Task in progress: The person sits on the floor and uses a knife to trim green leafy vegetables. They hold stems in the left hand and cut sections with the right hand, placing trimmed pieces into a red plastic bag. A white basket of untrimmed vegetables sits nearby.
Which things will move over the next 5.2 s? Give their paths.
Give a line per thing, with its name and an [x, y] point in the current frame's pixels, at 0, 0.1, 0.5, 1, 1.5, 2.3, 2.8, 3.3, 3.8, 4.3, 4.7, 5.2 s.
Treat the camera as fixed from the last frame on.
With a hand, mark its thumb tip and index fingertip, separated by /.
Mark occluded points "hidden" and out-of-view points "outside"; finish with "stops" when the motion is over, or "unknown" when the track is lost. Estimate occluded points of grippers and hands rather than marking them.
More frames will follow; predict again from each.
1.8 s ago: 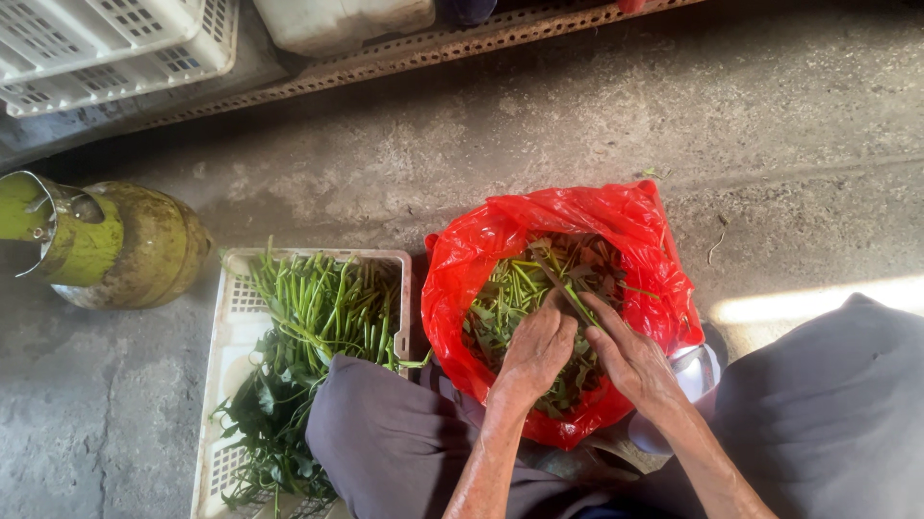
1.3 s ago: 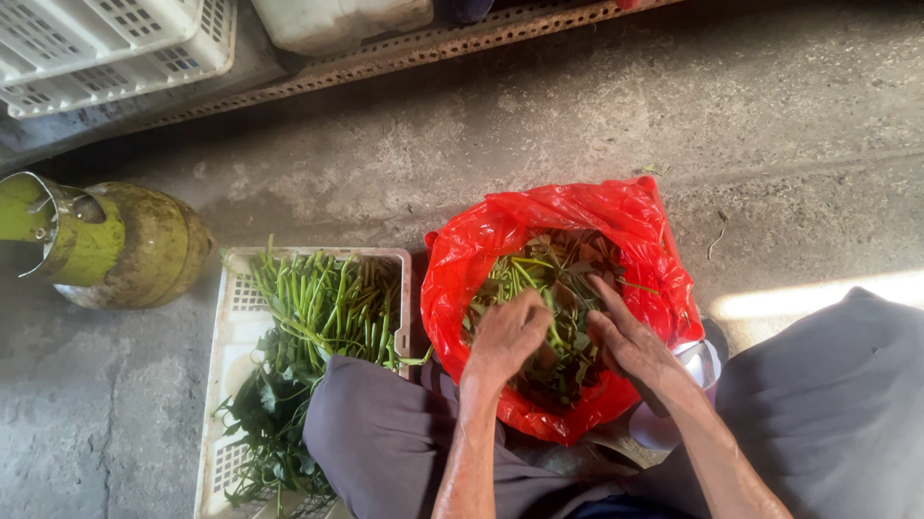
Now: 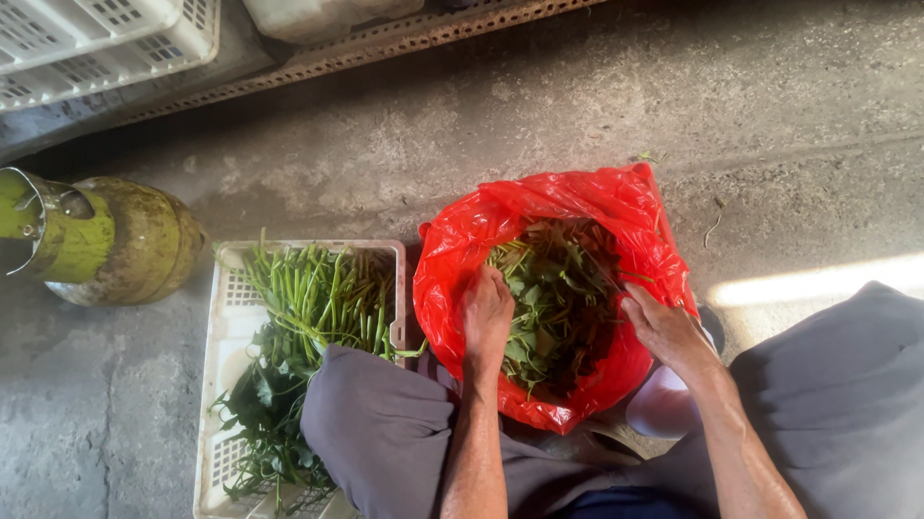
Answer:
kitchen knife: [614, 280] [617, 282] [638, 279] [629, 282] [632, 291] [563, 355] [567, 326] [551, 328] [558, 318] [563, 310] [559, 300] [567, 297]
green vegetable stem: hidden hidden hidden hidden [576, 289] [565, 308] [538, 290] [541, 301] [557, 303] [566, 301] [576, 310] [568, 333]
left hand: [497, 279]/[496, 277] [497, 276]/[495, 278] [494, 275]/[493, 275] [555, 273]/[549, 270] [573, 311]/[571, 307] [549, 309]/[555, 298] [538, 292]/[546, 302] [539, 296]/[538, 315] [553, 298]/[555, 330] [553, 302]/[566, 315] [567, 313]/[577, 320] [561, 332]/[553, 349]
right hand: [627, 306]/[631, 286] [631, 304]/[635, 285] [655, 311]/[658, 290] [654, 320]/[652, 292] [652, 300]/[608, 303] [591, 374]/[579, 327] [608, 363]/[589, 320] [594, 364]/[578, 326] [590, 352]/[580, 311] [590, 345]/[584, 303] [589, 339]/[583, 301] [591, 325]/[571, 308]

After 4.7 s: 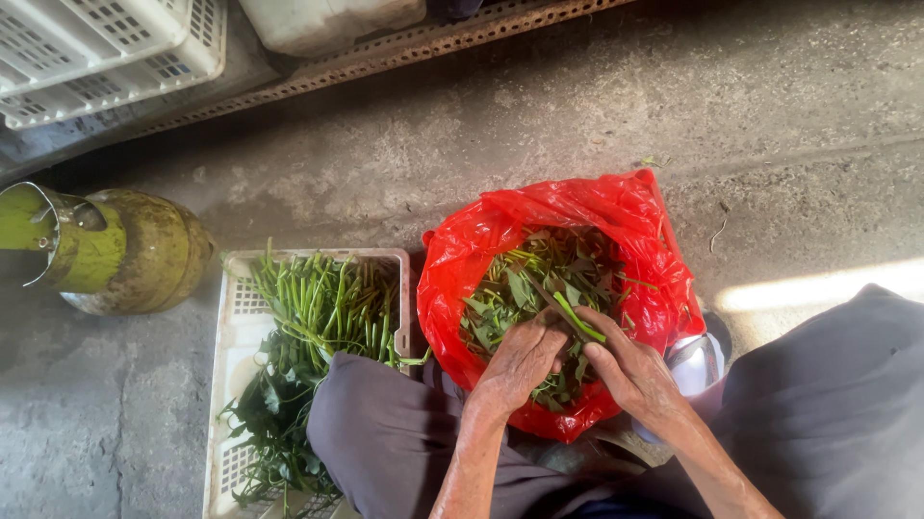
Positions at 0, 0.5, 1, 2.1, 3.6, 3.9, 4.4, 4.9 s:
kitchen knife: [560, 308] [569, 306] [596, 296] [608, 276] [623, 293] [624, 287] [601, 320] [577, 354]
green vegetable stem: [577, 319] [569, 342] hidden hidden hidden hidden hidden hidden
left hand: [567, 323]/[578, 328] [562, 341]/[555, 358] [529, 319]/[525, 325] [556, 380]/[553, 392] [536, 305]/[524, 284] [501, 298]/[504, 283] [488, 299]/[493, 289] [482, 291]/[476, 275]
right hand: [591, 347]/[585, 310] [593, 333]/[573, 316] [595, 321]/[602, 283] [626, 300]/[625, 276] [653, 329]/[651, 307] [646, 318]/[647, 297] [605, 342]/[601, 318] [604, 372]/[596, 345]

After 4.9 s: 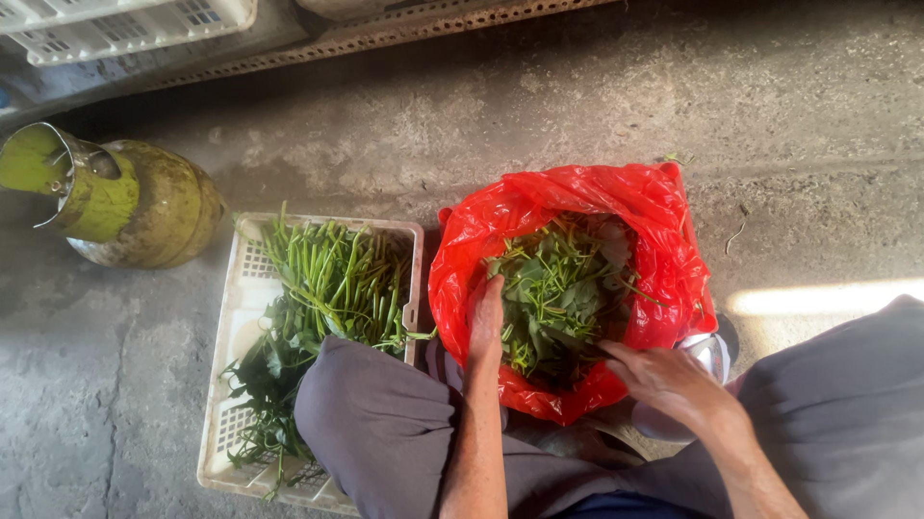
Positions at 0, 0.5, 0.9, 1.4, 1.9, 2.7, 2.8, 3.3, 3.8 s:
kitchen knife: [589, 347] [580, 355] [573, 361] [640, 307] [627, 300] [620, 326] [620, 312] [621, 307] [644, 282]
left hand: [498, 277]/[492, 261] [516, 284]/[500, 266] [535, 272]/[518, 242] [532, 275]/[521, 246] [526, 280]/[523, 265] [512, 264]/[508, 260] [511, 263]/[503, 265] [516, 277]/[510, 272] [568, 271]/[560, 266]
right hand: [615, 367]/[608, 340] [614, 323]/[613, 294] [594, 379]/[583, 346] [669, 344]/[667, 318] [658, 344]/[656, 314] [646, 358]/[641, 331] [653, 353]/[648, 325] [651, 348]/[645, 321] [666, 323]/[667, 298]

